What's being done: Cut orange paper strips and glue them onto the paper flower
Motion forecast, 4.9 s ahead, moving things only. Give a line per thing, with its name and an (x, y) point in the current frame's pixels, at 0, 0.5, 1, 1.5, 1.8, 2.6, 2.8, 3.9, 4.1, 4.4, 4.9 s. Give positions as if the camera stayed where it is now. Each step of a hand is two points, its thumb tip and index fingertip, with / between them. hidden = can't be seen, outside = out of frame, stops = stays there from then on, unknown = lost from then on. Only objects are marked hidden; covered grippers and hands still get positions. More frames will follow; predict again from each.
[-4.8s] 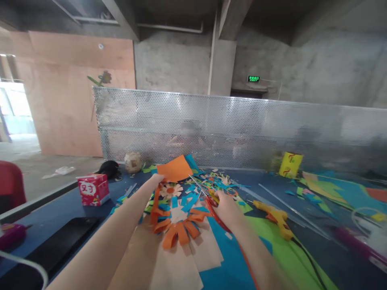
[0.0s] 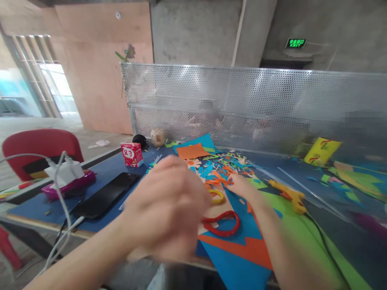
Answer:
red and yellow scissors: (219, 217) (219, 217) (219, 217) (219, 217) (219, 217) (219, 217) (219, 217) (209, 218) (215, 227) (222, 227) (219, 225)
long orange paper strip: (229, 182) (232, 169) (226, 192) (239, 181) (228, 188) (224, 194) stops
orange paper strip: hidden hidden hidden (189, 163) (182, 158) (160, 151) (159, 151) (157, 154) stops
right hand: (226, 186)/(228, 185) (225, 169)/(226, 174) (215, 181)/(217, 183) (235, 167)/(234, 169) (232, 174)/(232, 175) (212, 181)/(216, 181) (214, 178)/(216, 176) (227, 185)/(223, 187) (234, 198)/(230, 200) (239, 202)/(236, 203) (235, 166)/(234, 169)

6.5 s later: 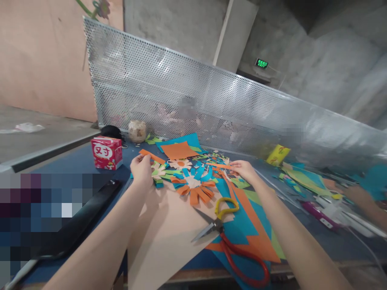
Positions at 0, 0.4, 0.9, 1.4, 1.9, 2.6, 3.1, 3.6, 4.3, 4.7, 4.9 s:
long orange paper strip: (223, 167) (223, 168) (229, 158) (240, 163) (236, 160) (232, 175) (251, 162) (244, 163) hidden hidden hidden
orange paper strip: (152, 156) (150, 156) (130, 146) (143, 148) (165, 158) (177, 176) (175, 172) (173, 174) (186, 184) (193, 192) (193, 193)
left hand: (152, 156)/(148, 155) (150, 155)/(146, 155) (126, 146)/(122, 147) (139, 147)/(137, 147) (168, 156)/(162, 155) (179, 172)/(180, 172) (173, 176)/(177, 179) (167, 168)/(174, 158) (194, 183)/(196, 188) (190, 195)/(194, 200) (189, 195)/(190, 202)
right hand: (230, 168)/(229, 165) (232, 166)/(228, 165) (237, 162)/(233, 165) (240, 168)/(234, 170) (238, 169)/(233, 165) (232, 185)/(234, 187) (251, 165)/(248, 170) (235, 163)/(233, 166) (212, 181)/(209, 180) (221, 178)/(214, 177) (221, 178)/(213, 175)

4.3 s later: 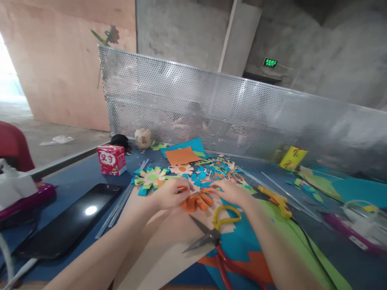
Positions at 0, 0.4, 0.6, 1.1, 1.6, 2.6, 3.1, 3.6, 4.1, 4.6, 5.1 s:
orange paper strip: (181, 190) (190, 198) (189, 199) (189, 200) (189, 200) (190, 200) (190, 200) (189, 198) (193, 177) (181, 173) (192, 185)
left hand: (189, 189)/(191, 194) (186, 201)/(191, 206) (185, 202)/(186, 208) (185, 202)/(183, 208) (186, 204)/(183, 209) (186, 203)/(185, 209) (186, 203)/(185, 209) (186, 202)/(184, 208) (192, 183)/(191, 191) (187, 180)/(184, 185) (193, 189)/(195, 195)
right hand: (212, 187)/(209, 186) (223, 184)/(216, 182) (223, 184)/(216, 181) (225, 178)/(219, 171) (207, 170)/(200, 164) (208, 170)/(201, 163) (225, 169)/(217, 160) (230, 169)/(226, 160) (233, 180)/(231, 182) (243, 261)/(225, 221) (254, 238)/(233, 231)

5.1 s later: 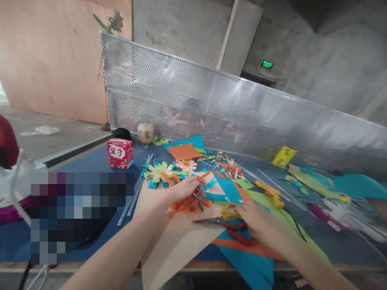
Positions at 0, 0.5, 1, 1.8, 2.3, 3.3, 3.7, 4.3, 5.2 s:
red and yellow scissors: (229, 223) (233, 225) (261, 209) (226, 194) (230, 193) (225, 191) stops
orange paper strip: (201, 178) (199, 180) (191, 178) (186, 180) (185, 181) (187, 182) (187, 180) (188, 180) (191, 182)
left hand: (202, 182)/(204, 187) (201, 184)/(204, 189) (200, 171)/(207, 175) (195, 164)/(209, 158) (193, 163)/(209, 157) (195, 165)/(209, 159) (190, 159)/(206, 155) (191, 159)/(205, 153) (198, 166)/(212, 164)
right hand: (256, 222)/(238, 218) (255, 239)/(233, 218) (262, 215)/(251, 204) (218, 200)/(218, 197) (222, 195)/(224, 197) (218, 197)/(220, 198) (217, 198)/(220, 199) (217, 201)/(220, 201) (221, 201)/(227, 201)

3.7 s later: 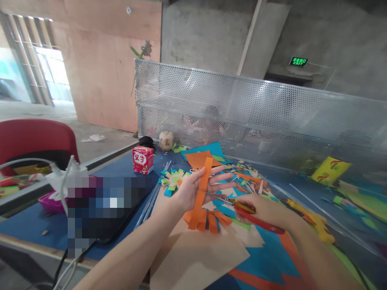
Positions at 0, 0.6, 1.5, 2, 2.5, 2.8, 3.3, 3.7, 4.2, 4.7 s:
red and yellow scissors: (245, 210) (244, 212) (246, 212) (249, 215) (267, 222) (272, 216) (268, 230) stops
orange paper strip: (201, 192) (203, 191) (205, 195) (207, 194) (205, 170) (201, 169) (219, 181) (190, 189) (190, 189) (192, 186)
short orange paper strip: hidden hidden hidden hidden (207, 226) (207, 226) (207, 226) (207, 226) (209, 229) (241, 187)
left hand: (205, 169)/(223, 165) (206, 169)/(222, 163) (214, 177)/(230, 176) (218, 178)/(229, 178) (210, 172)/(215, 174) (207, 171)/(207, 177) (206, 185)/(207, 189) (183, 193)/(192, 186) (184, 191)/(191, 188) (186, 189)/(193, 184)
right hand: (236, 216)/(240, 218) (236, 220)/(240, 220) (240, 221)/(248, 222) (243, 225)/(252, 225) (256, 225)/(264, 228) (266, 211)/(274, 219) (234, 178)/(231, 179) (239, 194)/(235, 185) (215, 232)/(209, 220) (240, 199)/(237, 182)

